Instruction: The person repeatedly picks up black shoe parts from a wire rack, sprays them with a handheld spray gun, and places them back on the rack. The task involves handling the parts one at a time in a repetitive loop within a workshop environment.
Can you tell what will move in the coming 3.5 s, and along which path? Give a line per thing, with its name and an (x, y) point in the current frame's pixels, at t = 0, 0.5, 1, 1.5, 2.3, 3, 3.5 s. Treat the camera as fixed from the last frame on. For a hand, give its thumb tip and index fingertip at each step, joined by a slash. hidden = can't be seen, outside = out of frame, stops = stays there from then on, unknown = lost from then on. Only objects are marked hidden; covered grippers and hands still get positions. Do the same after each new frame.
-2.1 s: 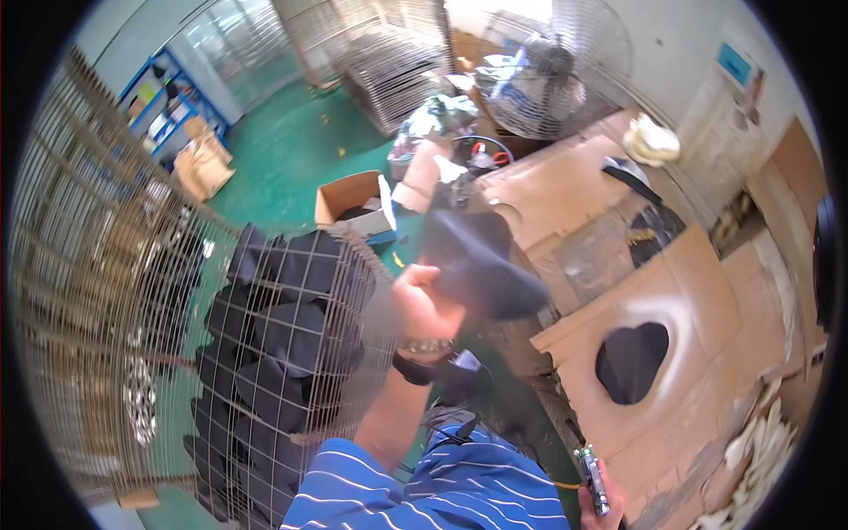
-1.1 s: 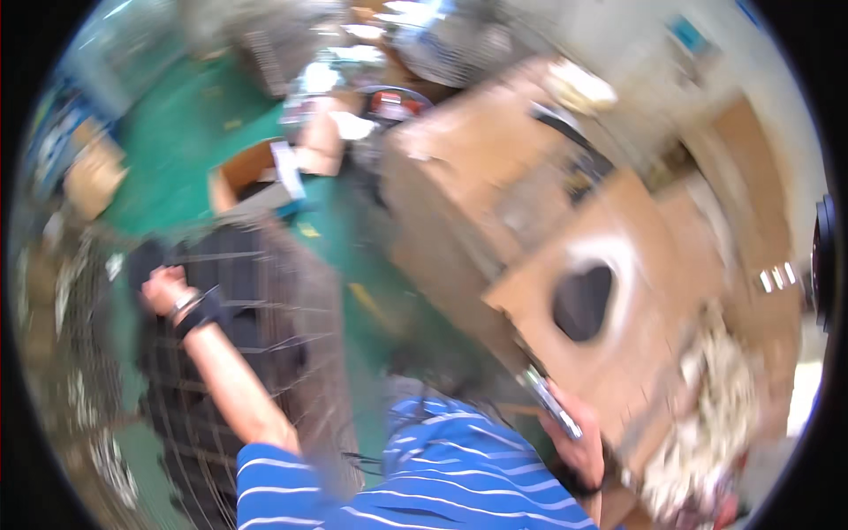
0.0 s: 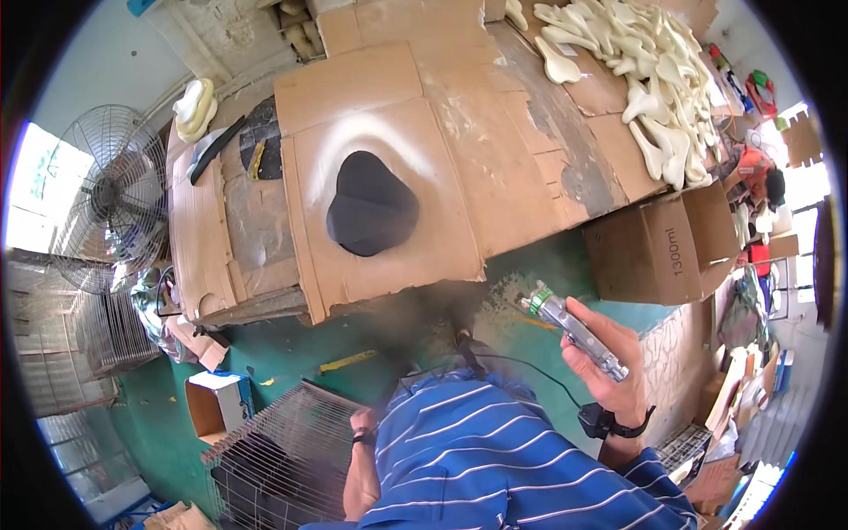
metal spray gun: (575, 331) (564, 326) (557, 283) (522, 276) (471, 187) stops
black saddle-shaped cover: (371, 207) (371, 207) (371, 208) (379, 200) (373, 184) (379, 189) (374, 196)
left hand: (370, 410)/(371, 410) (328, 244)/(322, 243) (321, 232)/(311, 229) (345, 176)/(340, 175) (341, 182)/(335, 181) (346, 169)/(346, 170) (370, 273)/(369, 248)
right hand: (566, 352)/(573, 303) (562, 350)/(563, 305) (559, 309)/(555, 263) (528, 305)/(522, 254) (397, 213)/(398, 195) (382, 251)/(383, 247) (487, 225)/(490, 209)

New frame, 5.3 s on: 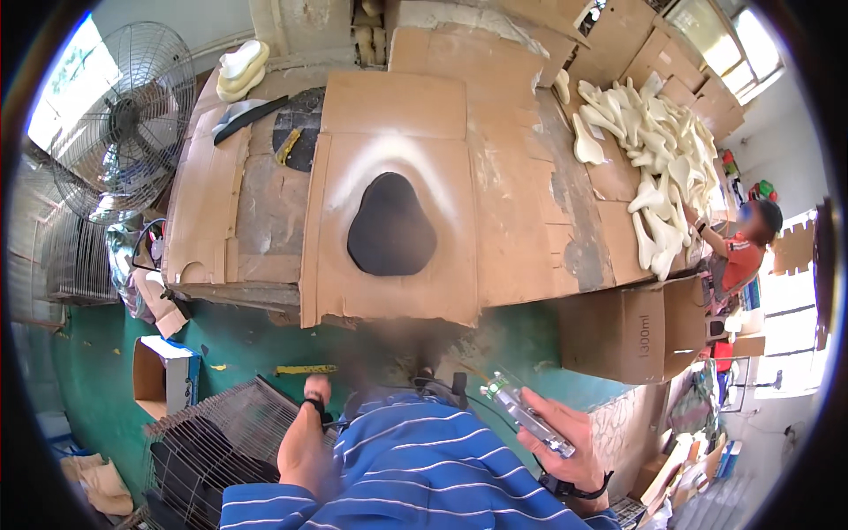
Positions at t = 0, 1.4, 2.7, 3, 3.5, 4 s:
metal spray gun: (526, 416) (571, 391) (610, 380) (609, 374) (596, 358) (521, 370)
black saddle-shaped cover: (391, 228) (391, 228) (398, 229) (393, 228) (402, 179) (250, 347)
left hand: (328, 382)/(326, 381) (335, 364)/(334, 359) (363, 261)/(358, 248) (362, 255)/(346, 247) (356, 181)/(358, 175) (241, 379)/(216, 343)
right hand: (525, 434)/(533, 387) (554, 419)/(568, 375) (594, 412)/(602, 370) (590, 404)/(599, 362) (580, 380)/(586, 344) (532, 371)/(515, 348)

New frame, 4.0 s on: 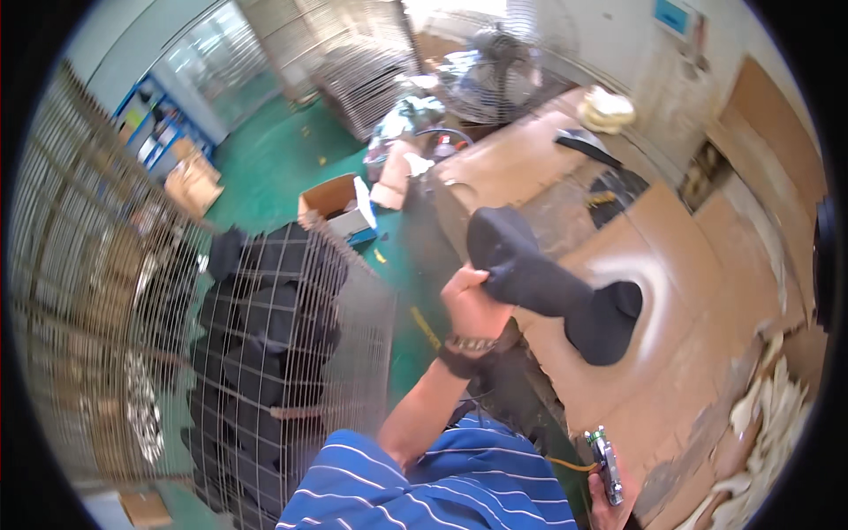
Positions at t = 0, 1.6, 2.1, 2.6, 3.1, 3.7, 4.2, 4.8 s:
metal spray gun: (604, 464) (510, 387) (614, 480) (616, 478) (600, 489) (593, 513) outside (614, 521)
black saddle-shaped cover: (519, 265) (213, 286) stops
left hand: (479, 272)/(494, 238) (219, 298)/(209, 299) (436, 335)/(440, 322) (411, 357)/(411, 357) (424, 354)/(424, 353) (515, 330)/(516, 325) (561, 314)/(563, 303) (589, 290)/(590, 287)
right hand: (599, 477)/(608, 453) (501, 406)/(511, 376) (592, 486)/(627, 467) (597, 487)/(634, 467) (582, 501)/(621, 477) (580, 525)/(620, 500) outside/(624, 521) outside/(634, 510)

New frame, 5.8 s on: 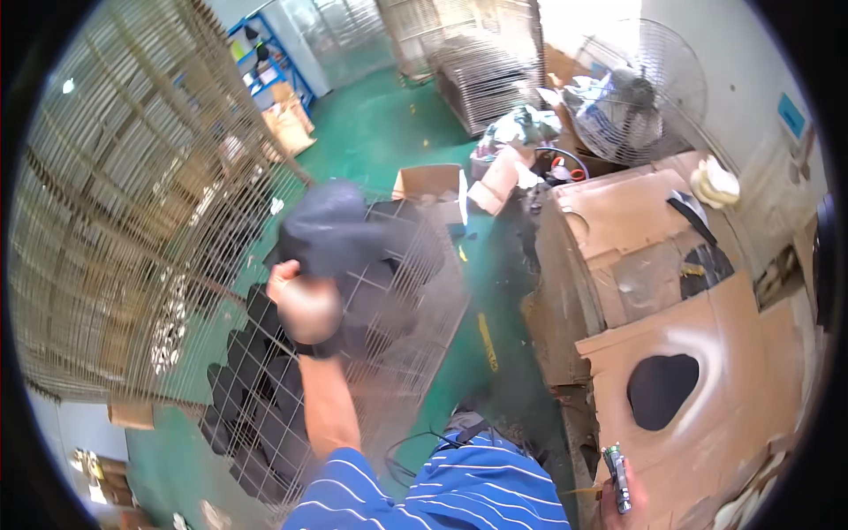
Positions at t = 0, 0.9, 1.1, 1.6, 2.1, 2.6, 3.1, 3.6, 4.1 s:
metal spray gun: (617, 477) (573, 444) (599, 471) outside outside outside outside outside outside
black saddle-shaped cover: (331, 232) (275, 288) hidden hidden hidden hidden hidden hidden hidden
left hand: (292, 263)/(297, 235) (277, 308)/(262, 312) (303, 285)/(292, 277) (502, 357)/(507, 345) (466, 378)/(466, 371) (506, 355)/(504, 350) (511, 360)/(514, 361) (623, 366)/(630, 357) (627, 371)/(635, 361)
right hand: (610, 489)/(622, 465) (563, 454)/(579, 428) (584, 485)/(614, 456) outside outside outside outside outside outside

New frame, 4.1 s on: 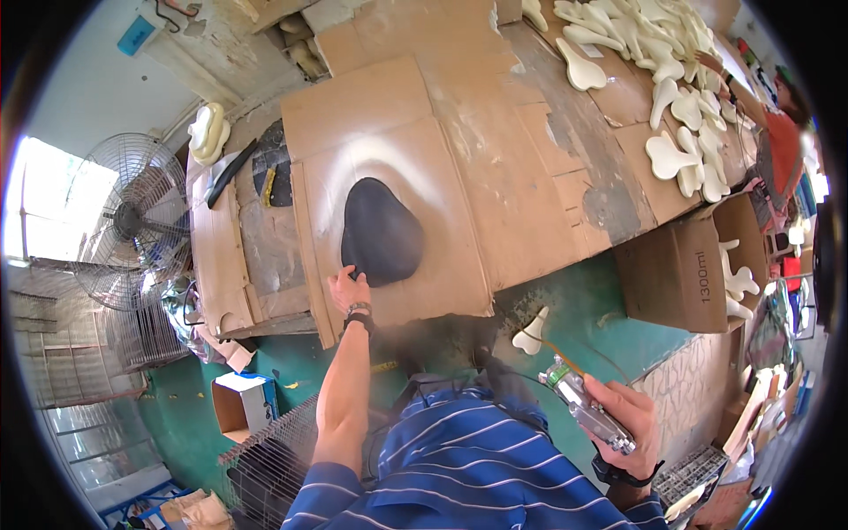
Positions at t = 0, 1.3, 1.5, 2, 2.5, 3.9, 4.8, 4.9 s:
metal spray gun: (586, 405) (456, 397) (425, 422) (377, 478) (376, 487) (539, 356) (529, 415) (534, 407)
black saddle-shaped cover: (380, 235) outside outside outside outside hidden hidden hidden
left hand: (362, 278)/(350, 270) outside outside outside outside (375, 451)/(372, 446) (359, 402)/(358, 397) (359, 397)/(358, 391)
right hand: (594, 430)/(590, 376) (476, 401)/(446, 385) (442, 426)/(413, 411) (391, 480)/(363, 473) (388, 491)/(362, 482) (548, 374)/(538, 331) (533, 427)/(534, 388) (535, 428)/(534, 390)

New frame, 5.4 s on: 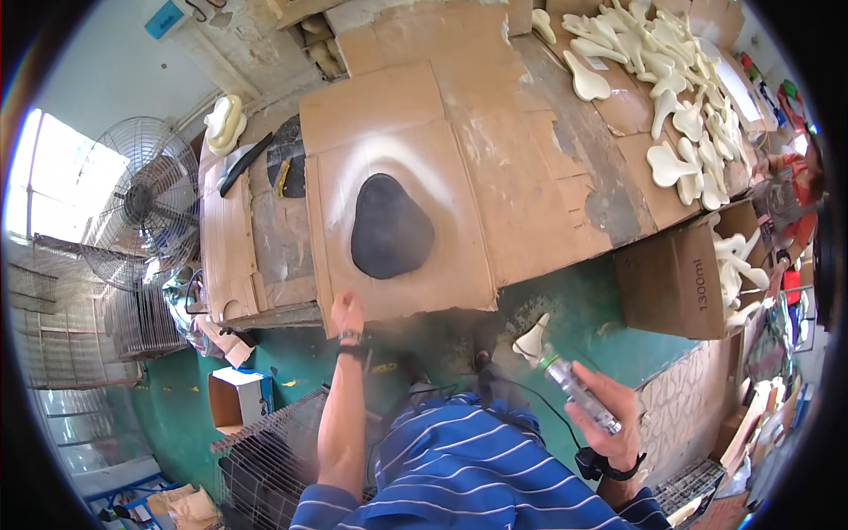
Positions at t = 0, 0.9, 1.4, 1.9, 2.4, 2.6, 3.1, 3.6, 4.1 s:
metal spray gun: (578, 392) (565, 382) (529, 364) (463, 375) (393, 456) (380, 468) (384, 463) (423, 430) (526, 334)
black saddle-shaped cover: (391, 229) (386, 225) (288, 221) (251, 502) outside outside outside outside outside
left hand: (355, 296)/(353, 289) (351, 222)/(350, 220) (262, 259)/(258, 259) outside/(255, 523) outside outside outside outside (357, 423)/(351, 416)
right hand: (570, 410)/(574, 369) (561, 396)/(565, 355) (539, 379)/(526, 351) (482, 377)/(448, 365) (404, 460)/(378, 447) (389, 473)/(366, 460) (395, 466)/(374, 459) (436, 437)/(411, 418) (533, 348)/(520, 320)

